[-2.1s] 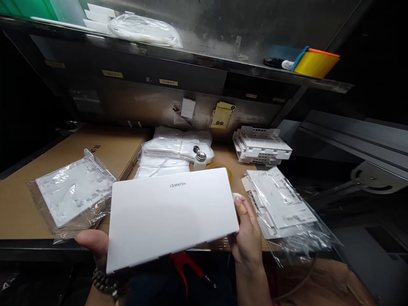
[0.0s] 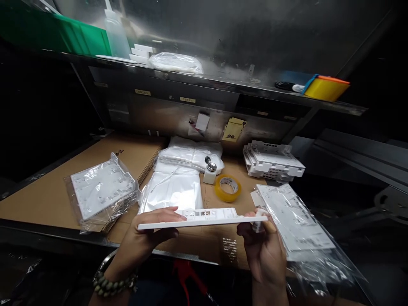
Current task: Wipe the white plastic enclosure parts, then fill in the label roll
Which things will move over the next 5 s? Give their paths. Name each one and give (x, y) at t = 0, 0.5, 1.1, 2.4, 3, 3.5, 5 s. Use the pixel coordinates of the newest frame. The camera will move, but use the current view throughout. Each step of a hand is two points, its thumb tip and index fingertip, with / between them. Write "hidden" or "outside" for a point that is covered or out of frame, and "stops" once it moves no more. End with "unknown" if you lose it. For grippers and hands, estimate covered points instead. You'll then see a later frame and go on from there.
white plastic Huawei enclosure cover: (203, 221) (176, 199) (177, 208) (177, 206) (177, 206) (177, 208) (186, 199)
small white wiping sponge: (259, 218) (219, 168) (212, 164) (163, 217) (178, 204) (215, 171) (161, 239)
left hand: (180, 228)/(182, 226) (167, 216)/(167, 203) (168, 227)/(173, 213) (169, 227)/(172, 212) (168, 226)/(173, 212) (170, 227)/(173, 213) (173, 195)/(163, 177)
right hand: (260, 214)/(256, 215) (220, 167)/(218, 168) (216, 163)/(213, 164) (170, 218)/(165, 217) (180, 206)/(176, 206) (219, 172)/(217, 173) (173, 244)/(165, 237)

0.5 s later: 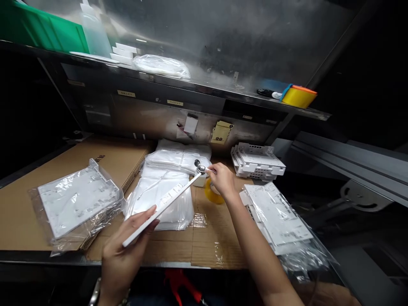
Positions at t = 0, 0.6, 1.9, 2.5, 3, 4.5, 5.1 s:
white plastic Huawei enclosure cover: (164, 207) (166, 216) (166, 213) (166, 213) (166, 215) (176, 205) (154, 211)
small white wiping sponge: (208, 171) (202, 167) (151, 227) (167, 211) (204, 175) (149, 251) (220, 211)
left hand: (156, 225)/(155, 211) (157, 237)/(162, 221) (158, 236)/(161, 220) (157, 235)/(162, 220) (159, 236)/(162, 221) (162, 202)/(150, 184) (121, 210)/(126, 198)
right hand: (209, 170)/(208, 171) (205, 166)/(202, 167) (158, 227)/(153, 227) (169, 214)/(165, 214) (208, 175)/(207, 176) (162, 255)/(153, 249) (224, 216)/(219, 210)

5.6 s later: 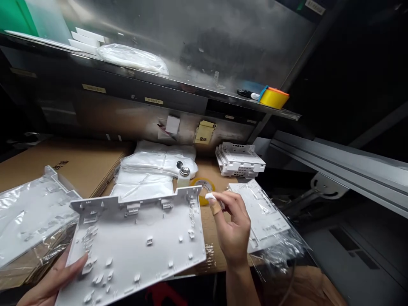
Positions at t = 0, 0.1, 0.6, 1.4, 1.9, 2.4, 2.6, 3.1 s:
white plastic Huawei enclosure cover: (140, 234) (142, 236) (155, 248) (164, 246) (158, 243) (149, 250) (169, 252) (222, 227)
small white wiping sponge: (210, 197) (208, 195) (209, 193) (228, 194) (215, 192) (205, 188) (199, 188) hidden
right hand: (214, 202)/(211, 196) (213, 198)/(210, 192) (211, 198)/(209, 193) (230, 197)/(230, 193) (218, 197)/(215, 189) (206, 192)/(205, 190) (212, 223)/(199, 226) (254, 230)/(245, 221)

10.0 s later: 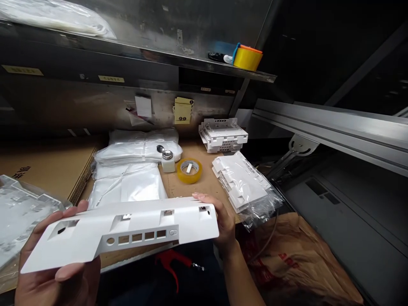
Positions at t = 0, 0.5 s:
white plastic Huawei enclosure cover: (127, 231) (142, 229)

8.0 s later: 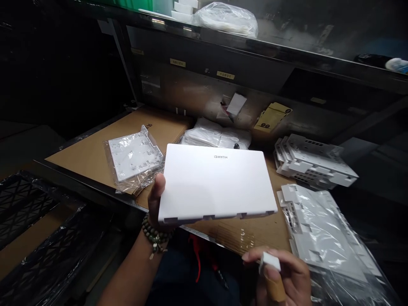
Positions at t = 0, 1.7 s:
white plastic Huawei enclosure cover: (217, 183) (198, 188)
small white wiping sponge: (270, 262) (296, 231)
left hand: (163, 167)/(183, 159) (142, 173)/(175, 166)
right hand: (269, 264)/(270, 256) (302, 226)/(289, 220)

